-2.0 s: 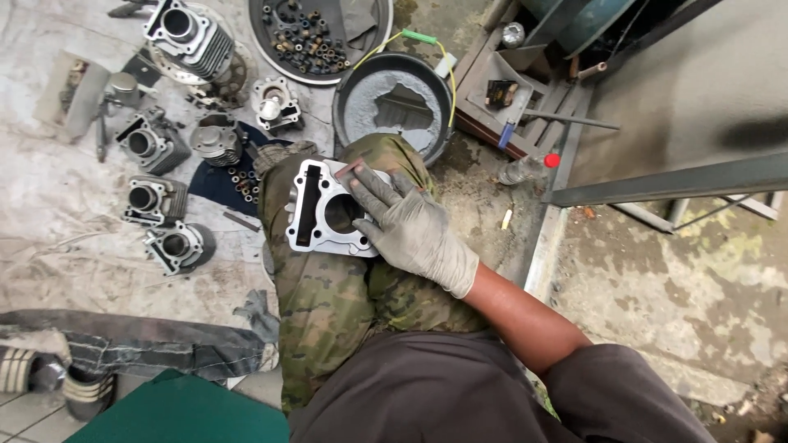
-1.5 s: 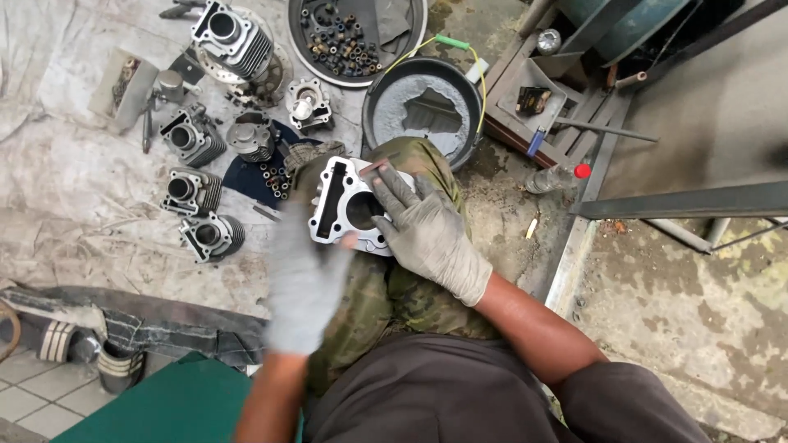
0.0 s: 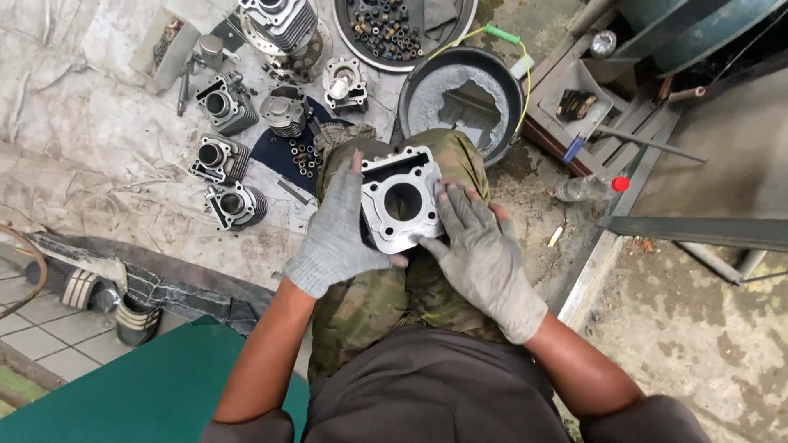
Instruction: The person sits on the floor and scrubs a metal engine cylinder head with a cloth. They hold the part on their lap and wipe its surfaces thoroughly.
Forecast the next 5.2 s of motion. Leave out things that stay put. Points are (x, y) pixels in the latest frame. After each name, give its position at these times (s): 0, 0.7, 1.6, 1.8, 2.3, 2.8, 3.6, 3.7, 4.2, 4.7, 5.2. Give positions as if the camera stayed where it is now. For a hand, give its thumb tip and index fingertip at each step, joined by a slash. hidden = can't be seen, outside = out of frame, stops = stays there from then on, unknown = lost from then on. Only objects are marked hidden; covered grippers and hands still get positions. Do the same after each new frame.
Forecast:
small reddish abrasive cloth: (446, 185) (441, 183) (442, 163) (445, 183) (440, 160) (433, 178) (433, 140) (440, 184) (448, 193) (433, 158) (433, 141)
left hand: (406, 273)/(356, 152) (394, 204)/(366, 153) (381, 177)/(374, 150) (387, 174)/(382, 149) (385, 172)/(384, 150) (385, 173)/(384, 152) (381, 173)/(377, 151) (380, 173)/(375, 150) (385, 175)/(379, 151) stops
right hand: (420, 243)/(441, 196) (414, 241)/(436, 191) (410, 225)/(439, 175) (409, 236)/(439, 190) (410, 220)/(433, 170) (410, 260)/(432, 214) (404, 202)/(428, 153) (410, 234)/(433, 185) (413, 241)/(443, 197) (404, 219)/(429, 167) (404, 205)/(430, 153)

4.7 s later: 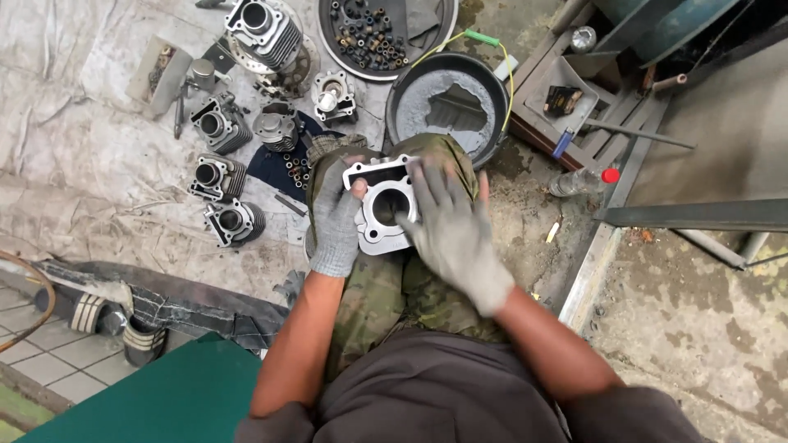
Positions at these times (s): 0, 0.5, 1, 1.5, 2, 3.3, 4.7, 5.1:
small reddish abrasive cloth: (416, 162) (415, 146) (411, 146) (412, 182) (414, 214) (415, 200) (408, 138) (404, 156)
left hand: (374, 181)/(369, 158) (373, 181)/(369, 159) (373, 181)/(368, 160) (368, 178)/(362, 157) (371, 180)/(364, 156) (371, 193)/(350, 157) (365, 189)/(346, 160) (361, 189)/(342, 160)
right hand: (392, 223)/(414, 171) (391, 210)/(413, 158) (387, 211)/(407, 160) (385, 238)/(408, 186) (390, 270)/(407, 215) (392, 253)/(410, 200) (383, 196)/(405, 148) (381, 217)/(398, 161)

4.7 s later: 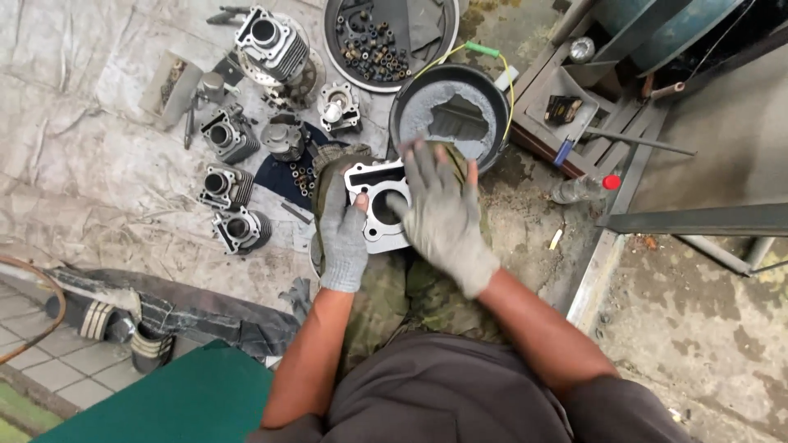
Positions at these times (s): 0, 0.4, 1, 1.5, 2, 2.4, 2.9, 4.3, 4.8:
small reddish abrasive cloth: (410, 146) (406, 164) (421, 213) (413, 195) (409, 166) (411, 167) (410, 135) (410, 149) (416, 165)
right hand: (387, 203)/(407, 156) (385, 223)/(401, 169) (396, 265)/(414, 216) (389, 250)/(406, 200) (384, 244)/(405, 192) (390, 228)/(410, 178) (389, 195)/(408, 149) (384, 216)/(406, 162) (390, 226)/(414, 176)

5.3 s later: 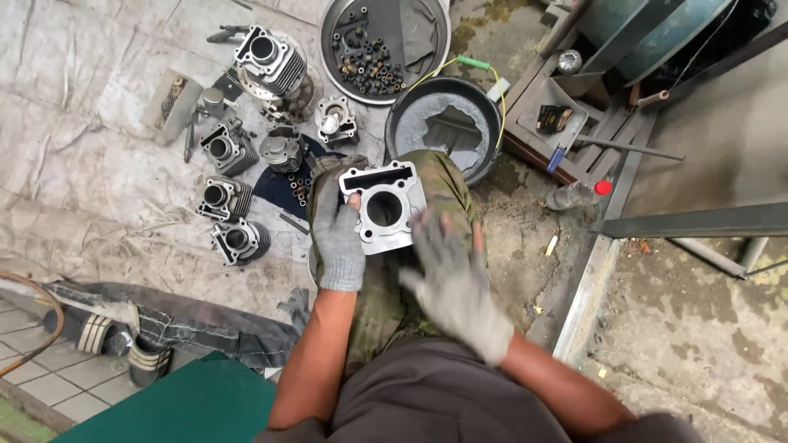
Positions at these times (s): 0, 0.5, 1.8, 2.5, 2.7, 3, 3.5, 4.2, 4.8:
small reddish abrasive cloth: (421, 217) (409, 225) (409, 227) (399, 146) (404, 216) (399, 149) (416, 175) (400, 156) (414, 231)
right hand: (394, 270)/(413, 216) (385, 280)/(403, 226) (382, 280)/(402, 226) (376, 219)/(397, 166) (377, 270)/(398, 213) (374, 205)/(397, 157) (389, 221)/(414, 173) (374, 220)/(398, 166) (388, 282)/(408, 229)

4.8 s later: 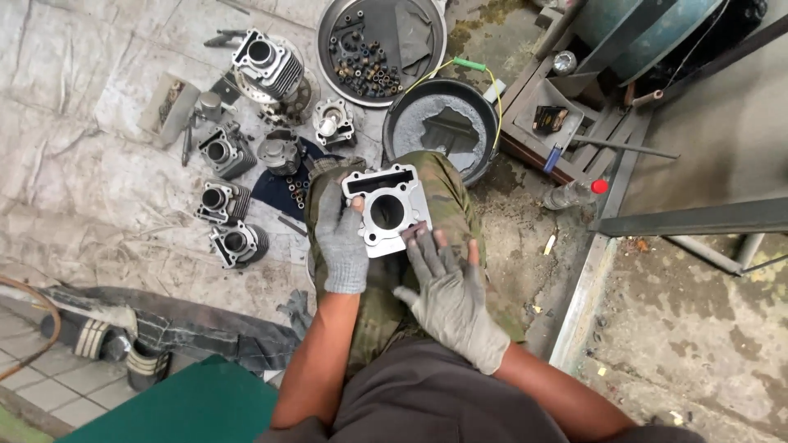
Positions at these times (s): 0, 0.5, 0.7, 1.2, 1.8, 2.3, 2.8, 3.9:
small reddish abrasive cloth: (414, 230) (409, 222) (405, 156) (408, 155) (408, 230) (410, 221) (418, 174) (413, 176)
left hand: (371, 194)/(353, 172) (370, 193)/(349, 172) (379, 195)/(358, 173) (376, 195)/(358, 172) (372, 195)/(356, 172) (374, 196)/(356, 172) (375, 195)/(357, 172) (364, 207)/(354, 203)
right hand: (388, 281)/(407, 228) (387, 280)/(404, 227) (381, 235)/(398, 180) (387, 211)/(406, 162) (384, 282)/(402, 229) (391, 277)/(405, 225) (397, 229)/(416, 182) (402, 227)/(415, 185)

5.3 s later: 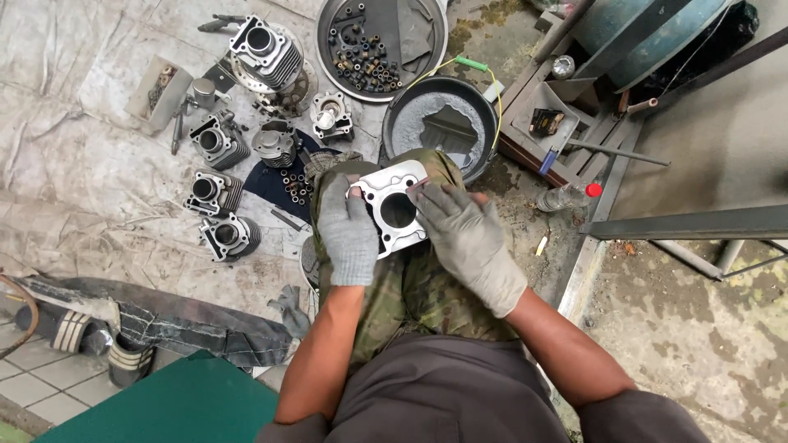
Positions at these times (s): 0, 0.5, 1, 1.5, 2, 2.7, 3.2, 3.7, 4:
small reddish abrasive cloth: (416, 187) (419, 185) (409, 167) (418, 159) (415, 171) (410, 187) (419, 175) (414, 152) (418, 208)
left hand: (356, 192)/(357, 180) (408, 261)/(385, 181) (409, 258)/(386, 184) (407, 260)/(378, 178) (404, 258)/(379, 174) (407, 254)/(383, 179) (408, 259)/(391, 190) (409, 257)/(384, 183) (405, 253)/(383, 183)
right hand: (455, 205)/(427, 200) (393, 245)/(417, 192) (389, 224)/(409, 179) (388, 218)/(417, 176) (402, 258)/(424, 209) (390, 242)/(411, 193) (400, 226)/(417, 184) (389, 209)/(413, 163) (400, 254)/(418, 209)

